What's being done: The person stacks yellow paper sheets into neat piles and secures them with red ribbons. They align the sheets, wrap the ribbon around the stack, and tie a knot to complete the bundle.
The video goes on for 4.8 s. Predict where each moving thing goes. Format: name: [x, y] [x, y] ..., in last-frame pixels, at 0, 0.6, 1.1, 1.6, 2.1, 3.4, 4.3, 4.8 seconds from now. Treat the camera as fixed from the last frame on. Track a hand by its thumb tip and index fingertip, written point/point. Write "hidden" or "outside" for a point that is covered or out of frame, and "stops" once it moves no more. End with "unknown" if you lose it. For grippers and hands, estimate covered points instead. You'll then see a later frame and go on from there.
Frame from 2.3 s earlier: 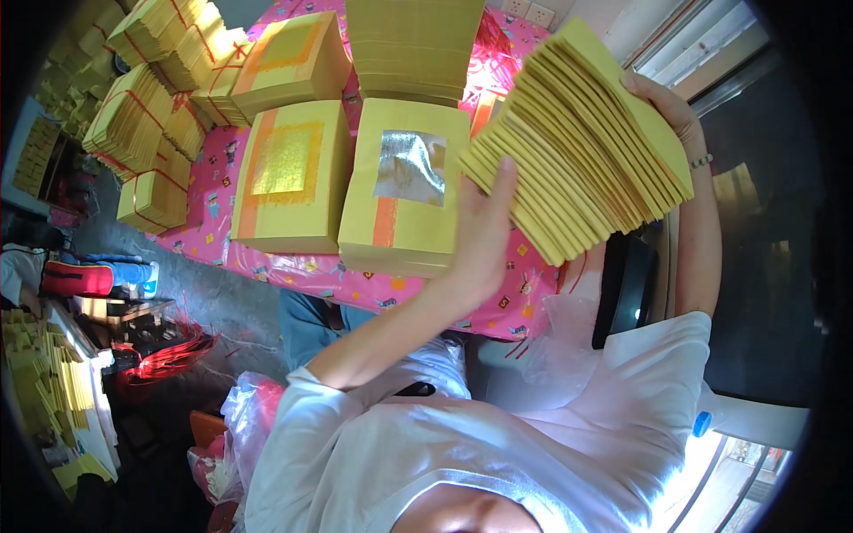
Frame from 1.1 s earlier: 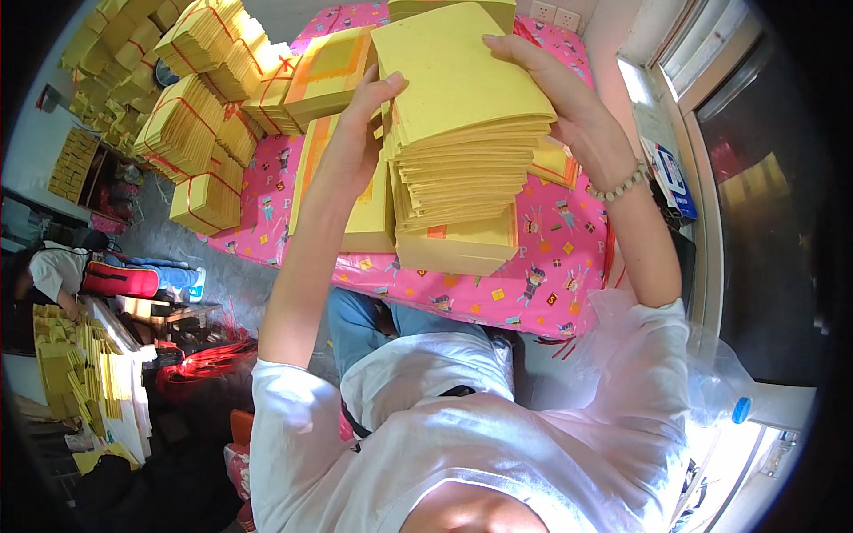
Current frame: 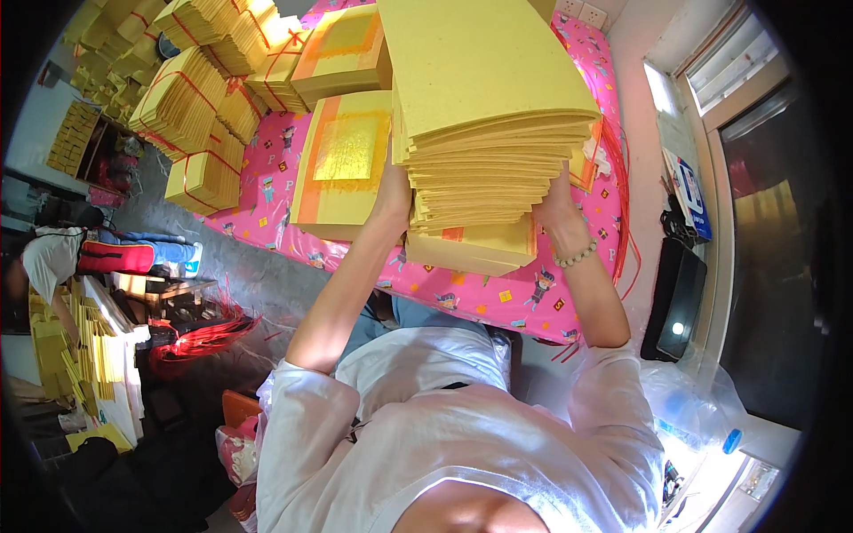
stack of folded yellow paper sheets: [488, 113] [489, 117] [472, 115] [488, 122] [489, 117] [478, 115] [474, 109] [464, 108]
left hand: [399, 118]/[421, 124] [395, 136]/[428, 144] [372, 117]/[407, 126] [379, 77]/[410, 78] [387, 78]/[419, 82] [362, 138]/[404, 129] [442, 231]/[409, 194] [442, 217]/[398, 175]
right hand: [549, 125]/[511, 123] [526, 147]/[508, 133] [575, 122]/[519, 106] [458, 235]/[521, 165] [457, 230]/[506, 181] [472, 232]/[507, 167] [538, 156]/[513, 142] [540, 154]/[510, 138]

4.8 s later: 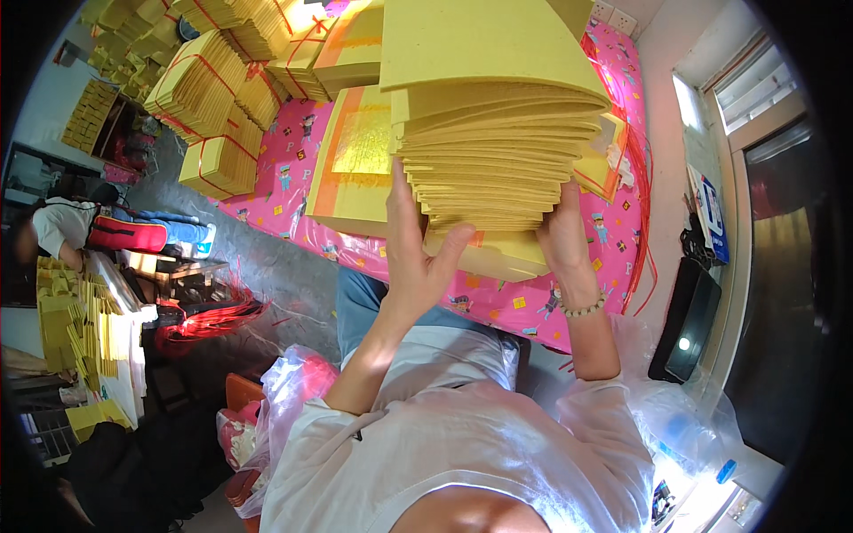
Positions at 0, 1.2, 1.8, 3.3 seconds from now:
stack of folded yellow paper sheets: [490, 109] [485, 107] [478, 104] [476, 99]
left hand: [461, 221]/[419, 175] [466, 210]/[437, 165] [360, 106]/[389, 97] [319, 75]/[350, 47]
right hand: [565, 162]/[536, 143] [528, 192]/[546, 135] [577, 101]/[527, 93] [573, 169]/[582, 163]

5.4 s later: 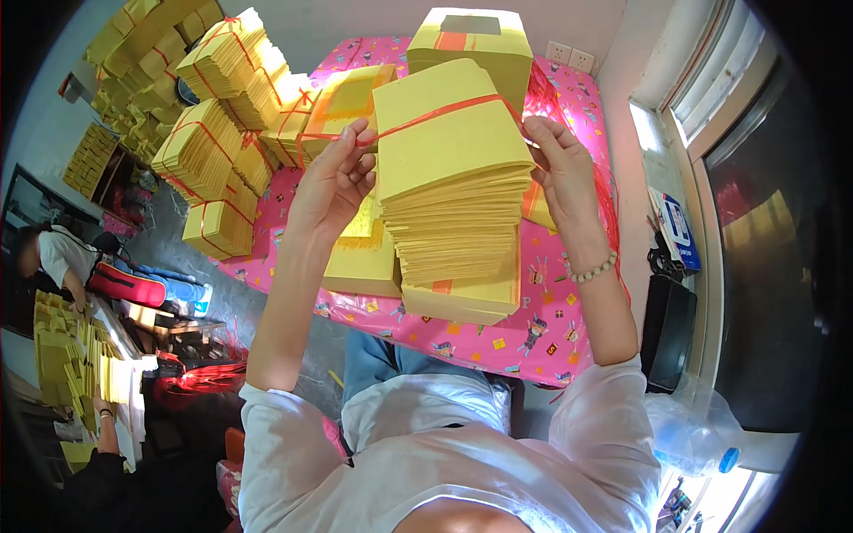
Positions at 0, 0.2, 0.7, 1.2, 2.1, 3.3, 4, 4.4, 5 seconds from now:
stack of folded yellow paper sheets: [450, 171] [450, 171] [451, 168] [445, 168] [458, 170] [452, 166] [454, 173] [454, 173] [433, 178]
red ribbon: [443, 111] [446, 115] [437, 107] [435, 125] [449, 131] [445, 120] [443, 113] [446, 122] [425, 121]
left hand: [344, 129]/[360, 124] [353, 142]/[368, 138] [353, 141]/[370, 136] [348, 105]/[363, 80] [368, 103]/[390, 81] [347, 98]/[376, 83] [322, 140]/[349, 132] [356, 184]/[377, 181] [377, 198]/[388, 195]
right hand: [535, 120]/[527, 126] [545, 130]/[539, 129] [533, 134]/[523, 138] [514, 74]/[500, 77] [522, 86]/[502, 85] [541, 79]/[525, 81] [552, 119]/[540, 121] [521, 184]/[515, 195] [490, 188]/[483, 201]

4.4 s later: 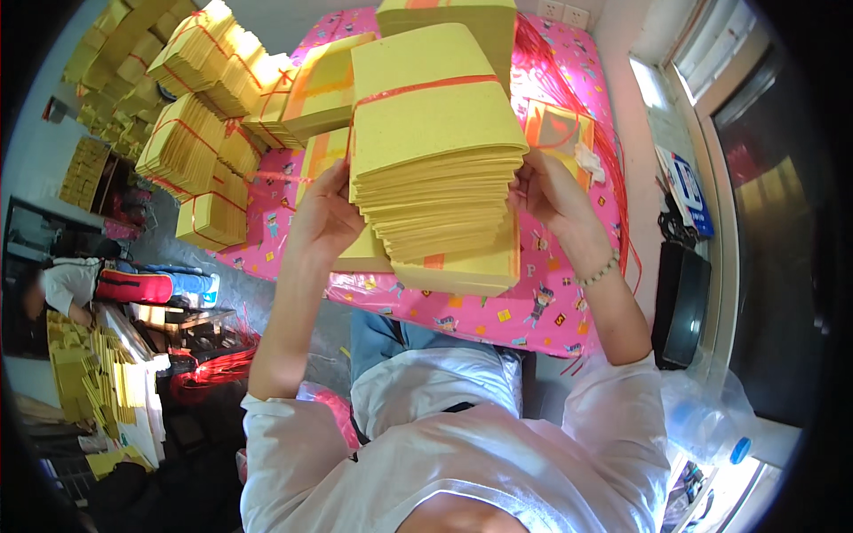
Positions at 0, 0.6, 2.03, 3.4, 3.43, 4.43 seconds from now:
stack of folded yellow paper sheets: [437, 144] [416, 145] [511, 115] [439, 168] [442, 168] [446, 186]
red ribbon: [426, 84] [405, 85] [496, 135] [438, 264] [438, 260] [399, 196]
left hand: [337, 159]/[359, 154] [361, 171]/[374, 167] [351, 90]/[378, 79] [434, 223]/[468, 192] [432, 217]/[465, 187] [415, 121]/[394, 104]
right hand: [515, 144]/[510, 156] [482, 150]/[476, 165] [577, 134]/[566, 115] [461, 39]/[463, 49] [459, 34]/[460, 44] [421, 100]/[408, 78]

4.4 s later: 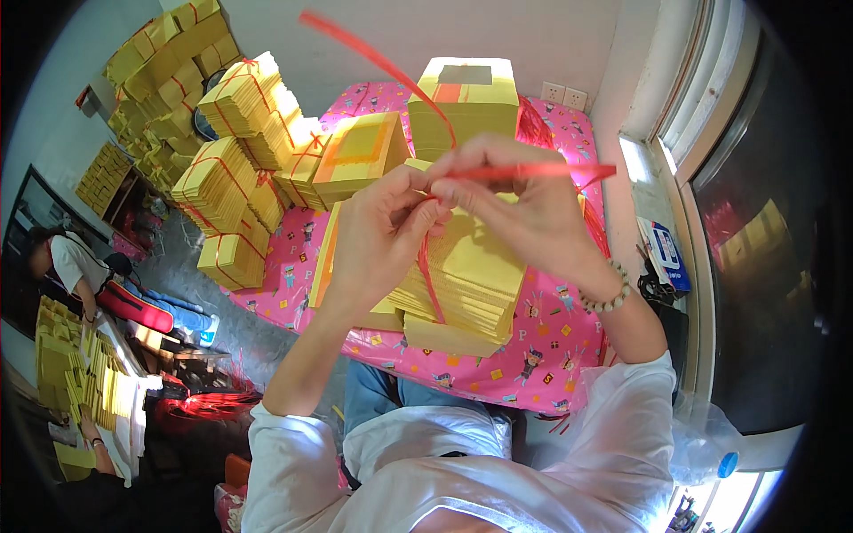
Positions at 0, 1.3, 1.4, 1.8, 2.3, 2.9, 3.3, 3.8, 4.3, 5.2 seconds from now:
stack of folded yellow paper sheets: [467, 264] [467, 264] [467, 264] [467, 264] [467, 264] [467, 264] [467, 264] [467, 264] [467, 264] [443, 251]
red ribbon: [425, 256] [427, 239] [429, 240] [439, 228] [444, 219] [449, 207] [449, 211] stops
left hand: [440, 201]/[425, 186] [429, 213]/[444, 198] [429, 221]/[442, 208] [426, 229]/[431, 222] [409, 236]/[418, 234] [380, 192]/[399, 191] [380, 192]/[394, 191] [335, 173]/[358, 172] [352, 102]/[381, 81] [387, 247]/[389, 215]
right hand: [450, 188]/[442, 170] [459, 173]/[468, 180] [462, 175]/[468, 181] [467, 168]/[467, 174] [477, 164]/[471, 172] [498, 160]/[488, 165] [537, 217]/[532, 208] [554, 279]/[544, 271] [545, 275]/[535, 266] [542, 290]/[534, 285]

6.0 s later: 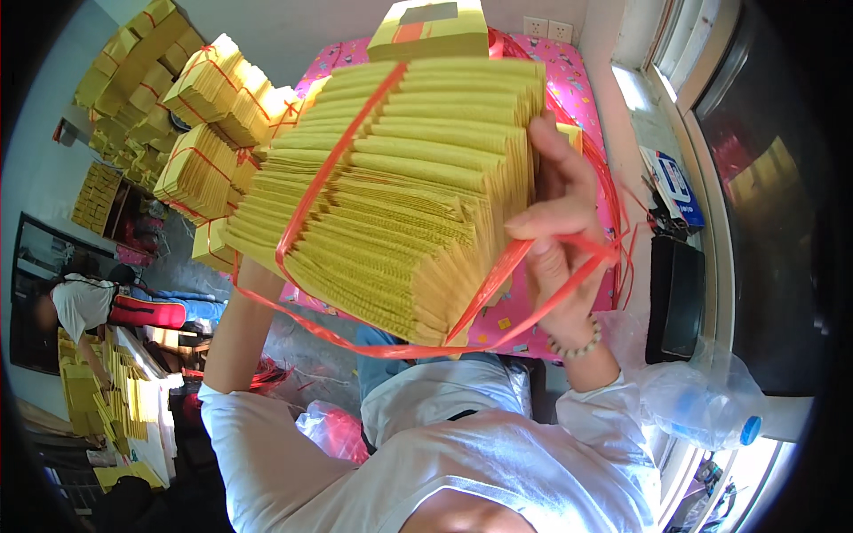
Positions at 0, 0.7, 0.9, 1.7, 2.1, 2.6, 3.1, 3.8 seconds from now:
stack of folded yellow paper sheets: [393, 200] [428, 153] [426, 140] [438, 170] [438, 169] [459, 142] [425, 159] [425, 159]
red ribbon: [333, 163] [391, 170] [386, 163] [420, 168] [413, 162] [452, 221] [440, 220] [439, 217]
left hand: [324, 199]/[329, 177] [359, 158]/[373, 146] [356, 157]/[370, 145] [332, 158]/[353, 148] [338, 124]/[365, 114] [358, 166]/[373, 148] [321, 82]/[357, 90] [451, 108]/[434, 96]
right hand: [527, 232]/[505, 224] [494, 130]/[481, 141] [485, 120]/[475, 128] [537, 168]/[528, 172] [550, 165]/[541, 166] [532, 89]/[514, 103] [450, 95]/[446, 105] [447, 77]/[433, 76]

